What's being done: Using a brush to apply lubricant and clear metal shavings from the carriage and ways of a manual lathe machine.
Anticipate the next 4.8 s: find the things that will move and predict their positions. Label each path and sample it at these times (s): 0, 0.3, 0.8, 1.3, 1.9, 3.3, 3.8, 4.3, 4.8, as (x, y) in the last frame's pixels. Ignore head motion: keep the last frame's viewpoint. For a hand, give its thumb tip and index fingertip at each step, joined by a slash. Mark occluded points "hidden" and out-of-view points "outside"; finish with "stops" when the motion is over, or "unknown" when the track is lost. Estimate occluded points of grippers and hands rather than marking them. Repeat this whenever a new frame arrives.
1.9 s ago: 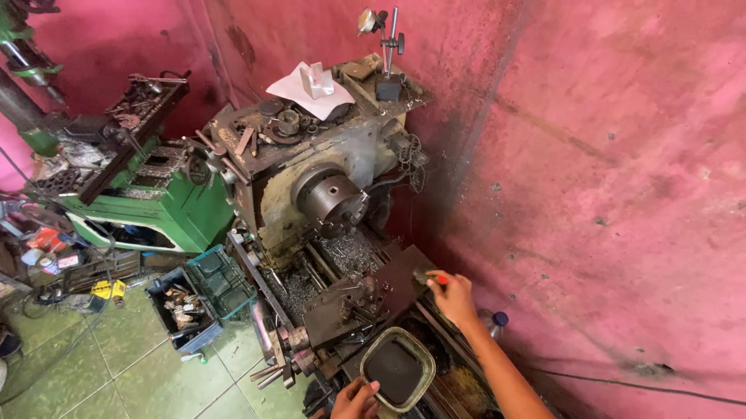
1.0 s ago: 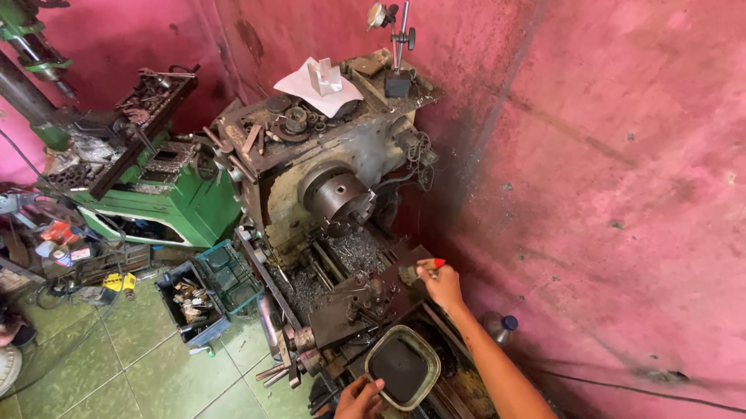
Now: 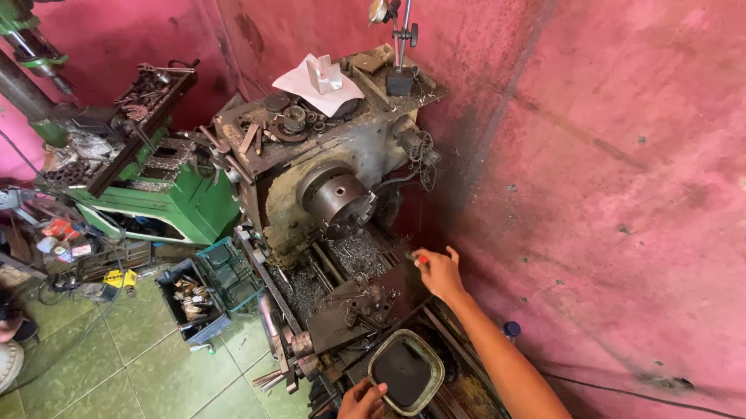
paintbrush with red-tipped wooden handle: (417, 257) (426, 256) (424, 272) (426, 292) (445, 297) (429, 378) (443, 368) (467, 315) (459, 282)
square plastic container of dark oil: (406, 371) (406, 370) (404, 369) (405, 373) (403, 378) (401, 372) (397, 370) stops
left hand: (383, 379)/(381, 377) (384, 379)/(376, 376) (380, 377)/(370, 377) (381, 379)/(369, 381) (379, 388)/(365, 393) (382, 385)/(361, 396) (375, 384)/(363, 391) (370, 381)/(372, 386) (371, 384)/(355, 389)
right hand: (418, 263)/(412, 256) (423, 256)/(419, 251) (417, 274)/(415, 270) (428, 299)/(420, 287) (441, 299)/(438, 291) (424, 378)/(421, 373) (440, 366)/(438, 358) (460, 316)/(467, 312) (452, 283)/(457, 277)

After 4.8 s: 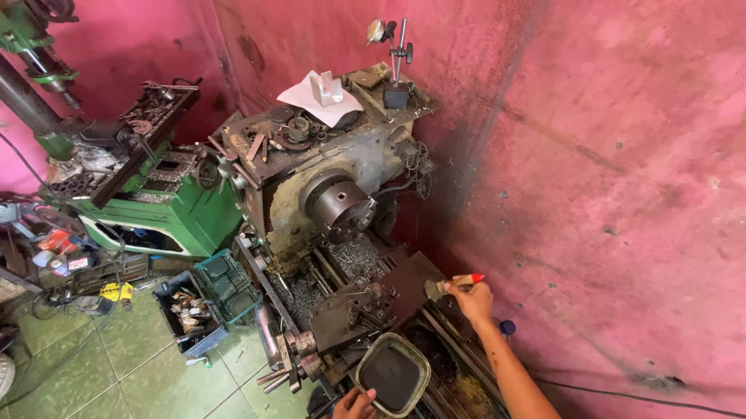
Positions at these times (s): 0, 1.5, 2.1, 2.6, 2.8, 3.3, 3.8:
paintbrush with red-tipped wooden handle: (455, 284) (445, 271) (444, 271) (437, 268) (426, 270) (430, 263) (426, 261)
left hand: (371, 386)/(354, 393) (371, 384)/(353, 392) (376, 382)/(361, 388) (373, 382)/(372, 376) (371, 384)/(358, 387) (372, 386)/(355, 393) (372, 385)/(362, 383)
right hand: (448, 284)/(452, 279) (440, 273)/(441, 268) (439, 272)/(440, 267) (432, 269)/(433, 265) (424, 272)/(421, 270) (425, 265)/(426, 260) (420, 262)/(422, 255)

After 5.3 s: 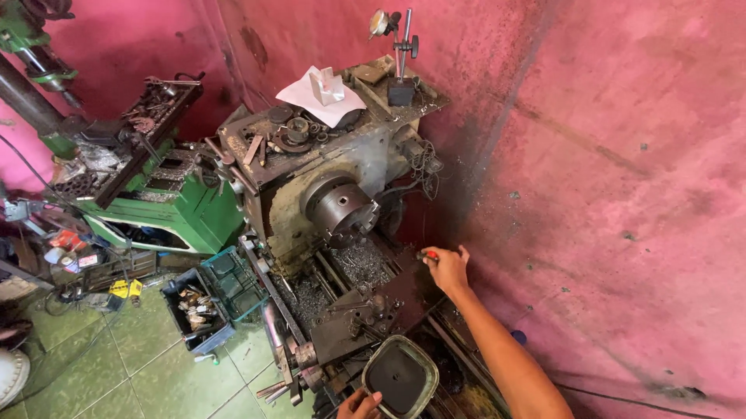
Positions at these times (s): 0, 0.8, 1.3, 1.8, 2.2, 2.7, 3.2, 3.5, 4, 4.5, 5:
paintbrush with red-tipped wooden handle: (427, 255) (446, 252) (432, 264) (439, 265) (453, 268) (454, 270) (458, 283) (472, 283) (464, 297) (448, 297) (452, 302)
square plastic container of dark oil: (400, 376) (403, 380) (406, 382) (407, 380) (411, 383) (413, 387) (411, 390) (413, 388) (414, 394) (411, 390) (408, 391)
left hand: (378, 389)/(361, 388) (377, 394)/(361, 391) (385, 392)/(369, 399) (386, 393)/(363, 406) (388, 391)/(374, 396) (391, 399)/(376, 402) (391, 405)/(370, 417) (388, 402)/(377, 388) (391, 403)/(376, 413) (386, 403)/(376, 398) (382, 404)/(365, 405)
right hand: (425, 258)/(421, 251) (440, 253)/(442, 247) (428, 270)/(427, 264) (440, 271)/(433, 264) (448, 270)/(451, 265) (449, 271)/(449, 265) (451, 286)/(450, 277) (469, 284)/(469, 277) (458, 292)/(461, 286) (442, 298)/(444, 303) (446, 303)/(447, 297)

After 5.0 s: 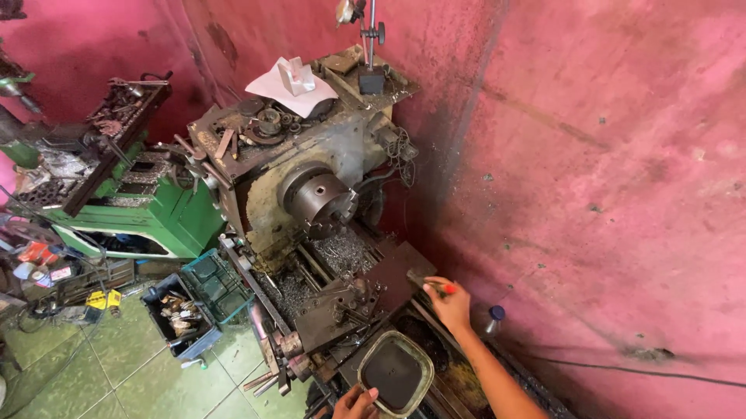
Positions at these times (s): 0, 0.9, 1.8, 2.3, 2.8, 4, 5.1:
paintbrush with red-tipped wooden handle: (432, 283) (448, 298) (463, 289) (461, 290) (459, 293) (455, 285) (447, 299)
right hand: (427, 284)/(428, 279) (441, 294)/(447, 288) (452, 285)/(459, 280) (454, 286)/(459, 282) (454, 289)/(458, 285) (446, 283)/(449, 278) (447, 298)/(448, 293)

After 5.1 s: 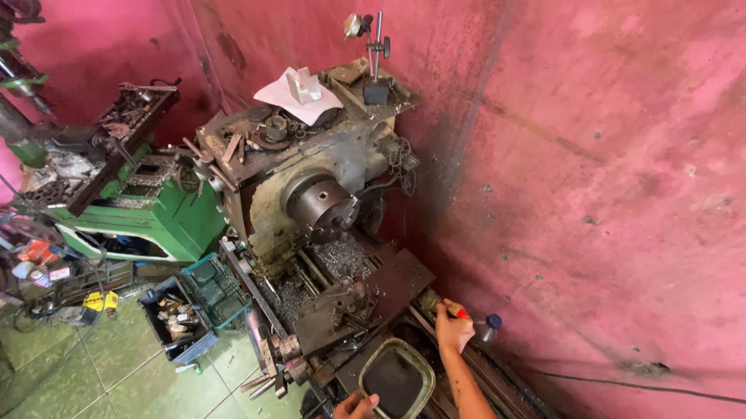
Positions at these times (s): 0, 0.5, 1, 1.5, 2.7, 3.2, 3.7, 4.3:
paintbrush with red-tipped wooden handle: (444, 305) (447, 310) (443, 310) (443, 312) (441, 310) (439, 317) (435, 314) (442, 326)
square plastic container of dark oil: (396, 379) (394, 378) (390, 374) (395, 344) (385, 360) (376, 370) (377, 364) (370, 367)
left hand: (375, 392)/(376, 389) (371, 400)/(369, 401) (370, 390)/(366, 390) (374, 350)/(362, 356) (363, 362)/(351, 371) (356, 380)/(350, 385) (356, 376)/(352, 379) (349, 376)/(350, 380)
right hand: (444, 303)/(445, 299) (443, 305)/(446, 300) (437, 307)/(441, 302) (438, 307)/(442, 303) (437, 310)/(441, 305) (435, 312)/(439, 308) (430, 312)/(435, 307) (429, 319)/(435, 312)

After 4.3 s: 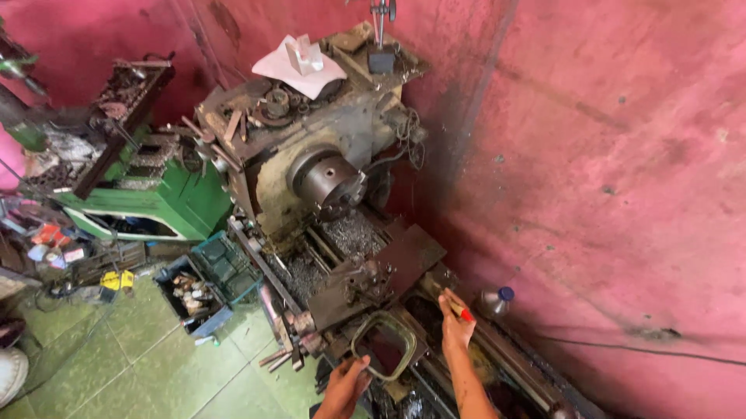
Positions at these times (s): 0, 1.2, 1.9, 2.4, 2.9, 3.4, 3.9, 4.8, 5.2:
paintbrush with red-tipped wooden handle: (455, 305) (453, 297) (452, 302) (450, 299) (446, 301) (454, 303) (443, 299) (405, 347) (439, 327)
left hand: (364, 355)/(365, 358) (368, 360)/(366, 359) (374, 356)/(366, 360) stops
right hand: (441, 298)/(447, 291) (442, 295)/(447, 287) (440, 299)/(445, 290) (437, 297)/(442, 288) (433, 299)/(438, 290) (439, 298)/(444, 290) (431, 296)/(436, 288) (397, 349)/(400, 340) (428, 325)/(435, 320)

